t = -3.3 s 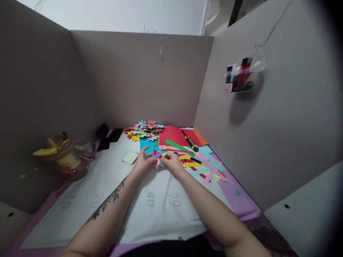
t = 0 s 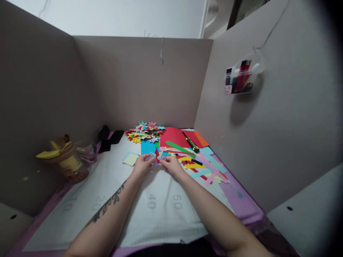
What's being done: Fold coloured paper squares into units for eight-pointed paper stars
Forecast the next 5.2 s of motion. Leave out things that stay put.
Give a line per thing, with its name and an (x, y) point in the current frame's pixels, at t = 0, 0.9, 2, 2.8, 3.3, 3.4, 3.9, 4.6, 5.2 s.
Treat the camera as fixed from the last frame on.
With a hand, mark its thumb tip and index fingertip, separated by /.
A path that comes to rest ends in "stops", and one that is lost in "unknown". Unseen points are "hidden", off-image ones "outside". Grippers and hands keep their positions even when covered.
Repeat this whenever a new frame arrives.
right hand: (159, 160)/(164, 166) (161, 158)/(164, 160) (161, 159)/(163, 164) (160, 165)/(154, 157) (160, 160)/(163, 152) (160, 160)/(163, 153) (161, 160)/(163, 154) (161, 160)/(159, 159) (161, 160)/(159, 158)

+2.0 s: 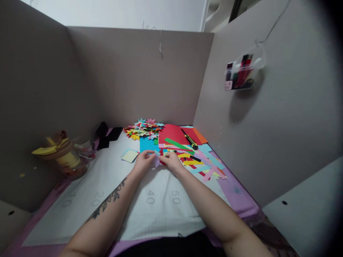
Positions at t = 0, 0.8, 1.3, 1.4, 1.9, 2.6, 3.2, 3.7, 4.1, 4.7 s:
right hand: (159, 155)/(162, 160) (158, 162)/(152, 154) (159, 157)/(161, 149) (158, 157)/(161, 150) (159, 157)/(162, 151) (159, 156)/(158, 156) stops

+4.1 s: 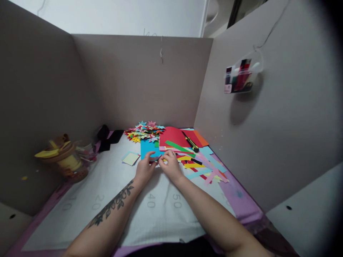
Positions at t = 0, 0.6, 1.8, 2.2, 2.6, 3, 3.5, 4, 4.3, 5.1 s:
right hand: (162, 159)/(160, 162) (160, 160)/(158, 160) (162, 160)/(162, 152) (160, 161)/(163, 149) (161, 159)/(163, 150) (162, 160)/(160, 158) (160, 160)/(158, 159) stops

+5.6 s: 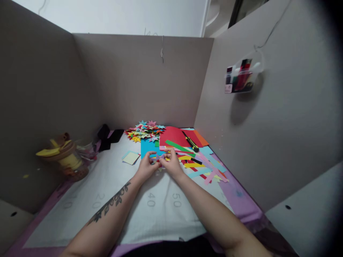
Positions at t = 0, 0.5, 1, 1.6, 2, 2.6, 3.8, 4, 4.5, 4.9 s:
right hand: (162, 159)/(164, 152) (162, 159)/(163, 150) (161, 159)/(163, 149) (161, 159)/(158, 157) (159, 160)/(158, 160) (160, 161)/(157, 162) (160, 160)/(159, 161) (159, 159)/(158, 162) (158, 160)/(156, 162) (160, 160)/(161, 157)

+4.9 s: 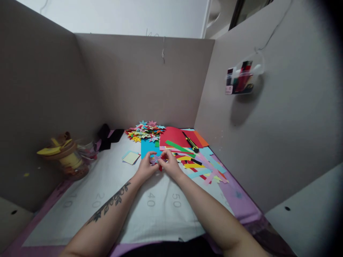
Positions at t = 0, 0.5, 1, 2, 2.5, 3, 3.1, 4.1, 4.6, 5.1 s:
right hand: (160, 160)/(162, 157) (160, 160)/(163, 151) (163, 156)/(165, 150) (161, 158)/(159, 161) (160, 159)/(160, 160) (161, 158)/(158, 158) (160, 158)/(158, 158) (159, 160)/(157, 161) (161, 158)/(162, 155) (160, 161)/(162, 150)

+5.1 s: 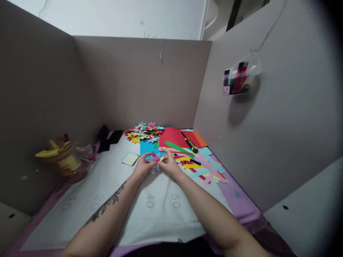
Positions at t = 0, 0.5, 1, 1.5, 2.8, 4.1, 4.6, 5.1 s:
right hand: (159, 161)/(161, 151) (162, 161)/(162, 149) (160, 161)/(159, 161) (159, 160)/(157, 159) (157, 162)/(156, 162) stops

